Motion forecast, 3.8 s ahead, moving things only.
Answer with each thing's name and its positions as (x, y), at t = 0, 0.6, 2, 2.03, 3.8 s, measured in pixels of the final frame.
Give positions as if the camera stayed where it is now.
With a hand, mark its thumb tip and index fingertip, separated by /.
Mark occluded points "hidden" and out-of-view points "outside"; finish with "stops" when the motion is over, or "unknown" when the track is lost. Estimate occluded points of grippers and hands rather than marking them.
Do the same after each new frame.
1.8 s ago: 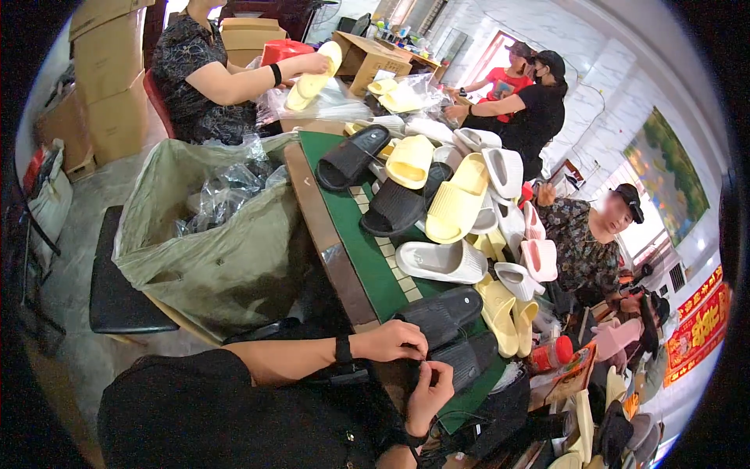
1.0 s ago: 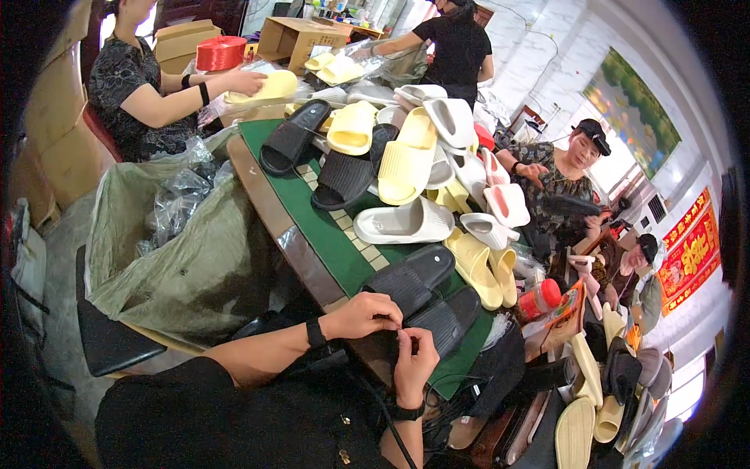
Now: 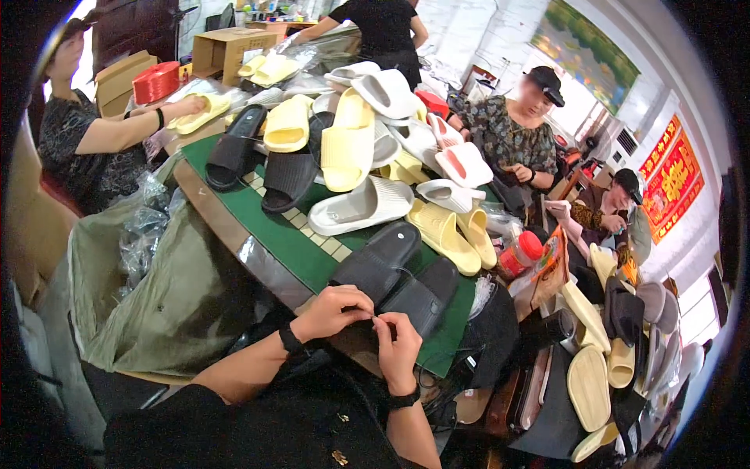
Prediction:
pair of black slippers: (398, 281) (398, 281) (412, 293) (411, 293) (333, 98)
left hand: (368, 318)/(369, 313) (365, 317)/(365, 313) (406, 309)/(417, 276) (406, 310)/(416, 278) (324, 177)/(349, 127)
right hand: (377, 318)/(381, 319) (371, 317)/(376, 317) (573, 416)/(562, 425) (596, 416)/(582, 424) (714, 173)/(704, 159)

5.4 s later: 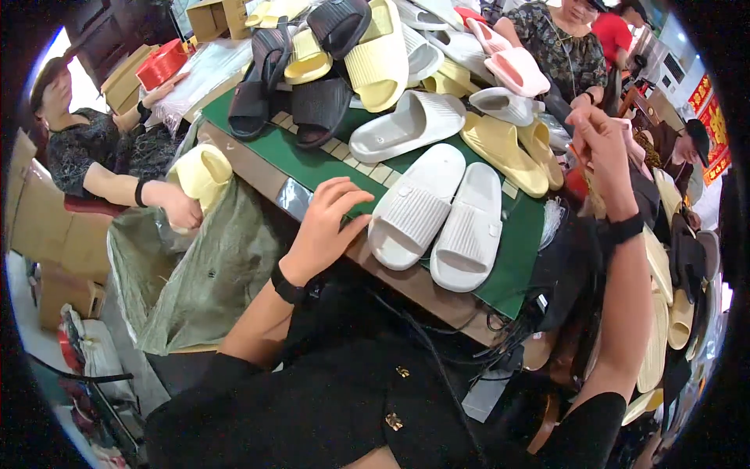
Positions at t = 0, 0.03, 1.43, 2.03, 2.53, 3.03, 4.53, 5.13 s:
thin plastic tie: (567, 73) (566, 72) (541, 119) (505, 168) (478, 181) (453, 200) (442, 203) (432, 250)
left hand: (367, 219)/(371, 197) (363, 219)/(366, 198) (357, 229)/(360, 213) unknown
right hand: (578, 110)/(572, 122) (573, 112)/(568, 124) (542, 123)/(545, 135) (509, 168)/(516, 176) (485, 179)/(487, 182) (459, 196)/(459, 198) (453, 198)/(451, 195) (444, 260)/(442, 252)

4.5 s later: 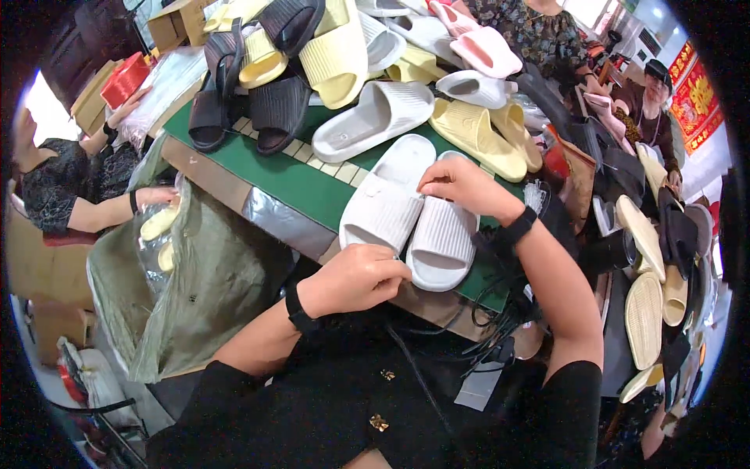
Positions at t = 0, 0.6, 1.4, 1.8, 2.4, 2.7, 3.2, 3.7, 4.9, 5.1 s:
thin plastic tie: (416, 197) (408, 250) (429, 202) (433, 208) (435, 235) (437, 238) (434, 240) (430, 240) (407, 231) (405, 230)
left hand: (397, 280)/(406, 278) (385, 251)/(395, 248) (400, 226)/(409, 200) (408, 229)/(406, 220) (417, 246)/(421, 228) (420, 253)/(425, 232) (420, 252)/(423, 232) (418, 249)/(420, 235) (401, 236)/(401, 229) (401, 235)/(401, 229)
right hand: (427, 190)/(425, 187) (422, 257)/(419, 250) (446, 207)/(446, 204) (454, 212)/(453, 206) (444, 236)/(450, 228) (441, 238)/(453, 234) (438, 244)/(445, 240) (432, 244)/(438, 240) (411, 235)/(415, 227) (410, 235)/(414, 227)

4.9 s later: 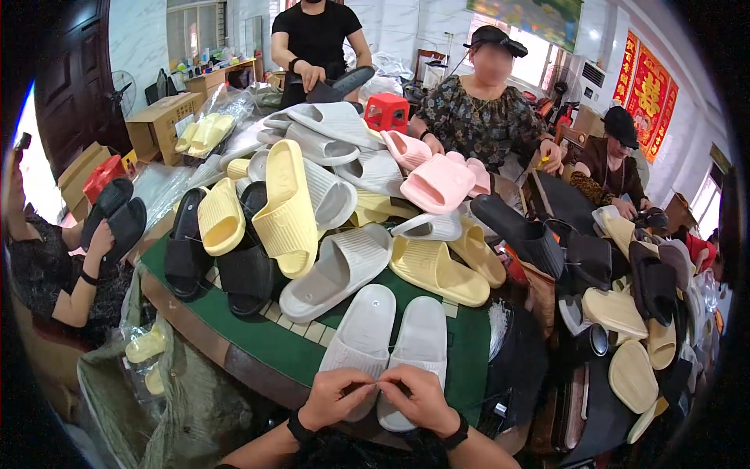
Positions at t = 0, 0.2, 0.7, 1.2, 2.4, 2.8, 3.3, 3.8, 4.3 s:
pair of light grey slippers: (388, 349) (388, 349) (388, 349) (388, 349) (388, 349) (388, 349) (393, 356) (251, 105) (237, 165)
thin plastic tie: (376, 382) (374, 382) (377, 381) (379, 384) (374, 406) hidden hidden hidden hidden
left hand: (372, 385)/(371, 380) (372, 385)/(371, 379) (372, 386)/(371, 380) (372, 388)/(372, 382) (314, 367)/(317, 358) (383, 343)/(384, 324) (408, 384)/(397, 360) (261, 109)/(244, 99) (264, 139)/(265, 116)
right hand: (380, 387)/(382, 379) (378, 387)/(381, 379) (379, 388)/(382, 380) (380, 389)/(384, 382) (384, 444)/(374, 444) (577, 408)/(553, 419) (586, 391)/(566, 401) (573, 392)/(553, 400) (522, 385)/(506, 390)

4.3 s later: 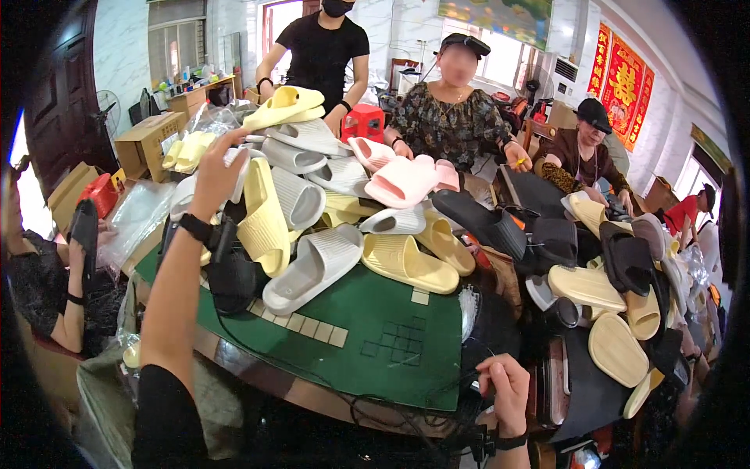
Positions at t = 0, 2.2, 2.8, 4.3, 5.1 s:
pair of light grey slippers: (223, 176) (206, 201) stops
pair of light grey slippers: hidden hidden hidden (674, 252) (536, 170)
left hand: (245, 153)/(245, 133) (177, 455)/outside (296, 389)/(331, 382) (364, 400)/(389, 363) (318, 395)/(324, 325)
right hand: (494, 362)/(479, 368) (420, 326)/(424, 312) (434, 320)/(434, 314) (695, 263)/(699, 248) (663, 144)/(669, 126)

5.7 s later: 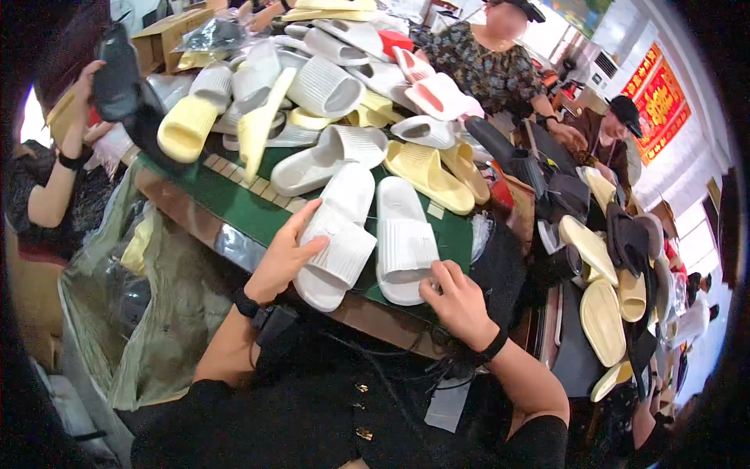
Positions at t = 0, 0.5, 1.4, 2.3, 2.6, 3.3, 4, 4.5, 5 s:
pair of light grey slippers: (369, 239) (379, 239) (398, 249) stops
small yellow snips: hidden hidden hidden hidden hidden hidden hidden (490, 57) (407, 158)
left hand: (328, 240)/(323, 204) (342, 253)/(339, 214) (395, 265)/(387, 227) (411, 224)/(414, 204) (401, 226)/(399, 220) (382, 202)/(387, 193) (382, 199)/(388, 191) (394, 187)/(399, 181) (398, 166)/(410, 175)
right hand: (435, 294)/(430, 286) (439, 290)/(438, 269) (425, 262)/(433, 237) (563, 95)/(564, 93) (540, 43)/(540, 47) (552, 169)/(553, 161) (548, 129)/(549, 127) (490, 53)/(487, 45) (407, 159)/(412, 144)

